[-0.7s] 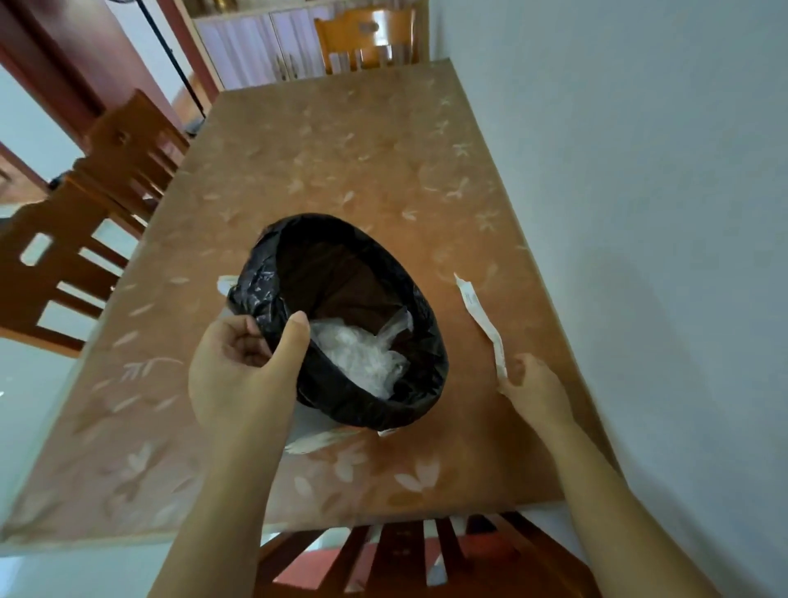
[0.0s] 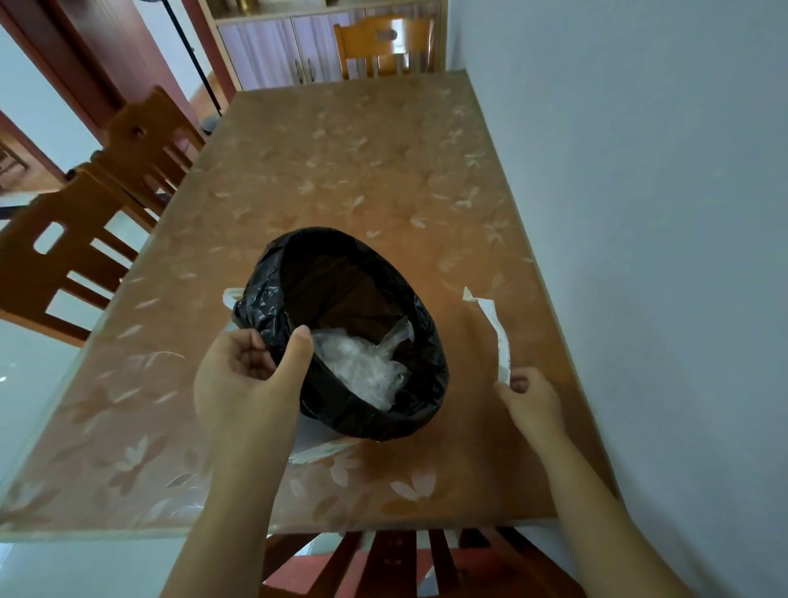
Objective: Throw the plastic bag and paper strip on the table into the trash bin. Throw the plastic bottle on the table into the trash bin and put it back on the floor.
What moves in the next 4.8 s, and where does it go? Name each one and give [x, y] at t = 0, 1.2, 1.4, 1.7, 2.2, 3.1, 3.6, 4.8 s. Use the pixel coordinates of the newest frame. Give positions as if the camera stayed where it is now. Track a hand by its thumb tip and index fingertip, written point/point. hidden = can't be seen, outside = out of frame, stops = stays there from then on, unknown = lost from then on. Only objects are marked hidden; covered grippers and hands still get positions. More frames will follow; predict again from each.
trash bin with black liner: [336, 342] [153, 425] [131, 431] [56, 448] [67, 446] [138, 442] [167, 431] [189, 425]
white paper strip: [499, 332] [254, 340] [232, 351] [121, 396] [115, 403] [188, 397] [203, 395] [283, 376]
clear plastic bottle with green label: hidden [258, 504] [258, 504] [258, 504] [309, 380] [269, 372] hidden outside
left hand: [300, 326]/[284, 349] [93, 399]/[93, 425] [59, 410]/[70, 426] outside [0, 446]/outside [80, 425]/[79, 465] [116, 408]/[105, 448] [96, 408]/[73, 454]
right hand: [496, 380]/[504, 374] [311, 327]/[303, 309] [292, 341]/[283, 310] [356, 350]/[357, 328] [350, 400]/[380, 354] [372, 357]/[401, 323] [329, 419]/[353, 335] [321, 299]/[330, 259]

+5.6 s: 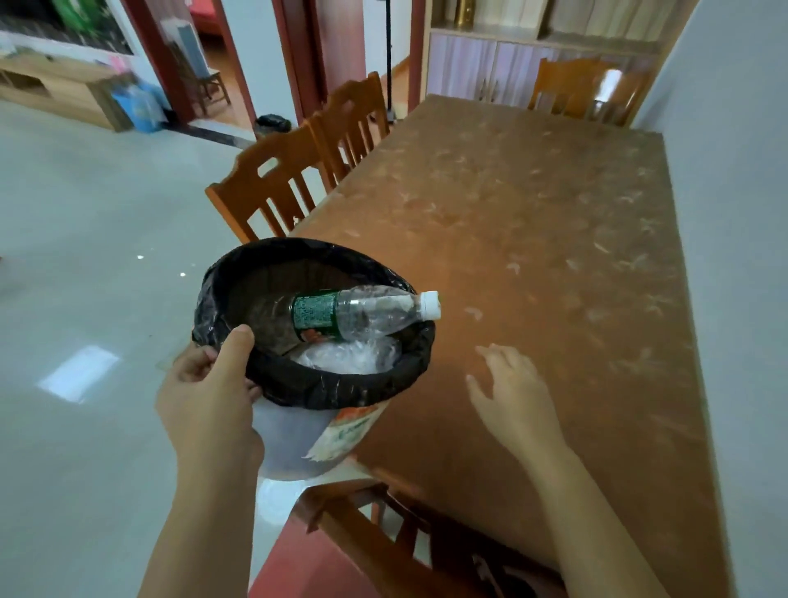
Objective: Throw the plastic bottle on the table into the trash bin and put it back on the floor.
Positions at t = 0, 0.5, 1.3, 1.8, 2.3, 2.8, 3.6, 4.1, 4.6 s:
trash bin with black liner: [314, 350] outside outside outside outside [83, 193] [192, 322] [209, 354] [207, 355]
white paper strip: [392, 301] [34, 337] hidden hidden hidden [96, 196] [200, 332] [215, 365] [214, 367]
clear plastic bottle with green label: [342, 316] outside outside outside outside [90, 190] [199, 326] [199, 340] [197, 340]
left hand: [238, 324]/[230, 357] outside outside outside outside [75, 182]/[56, 181] [181, 309]/[176, 304] [197, 335]/[196, 336] [200, 336]/[194, 337]
right hand: [470, 370]/[478, 341] [191, 389]/[208, 353] [11, 320]/[34, 298] [26, 245]/[52, 230] [27, 241]/[51, 233] [96, 248]/[118, 249] [157, 331]/[168, 336] [176, 351]/[184, 354] [176, 349]/[186, 353]

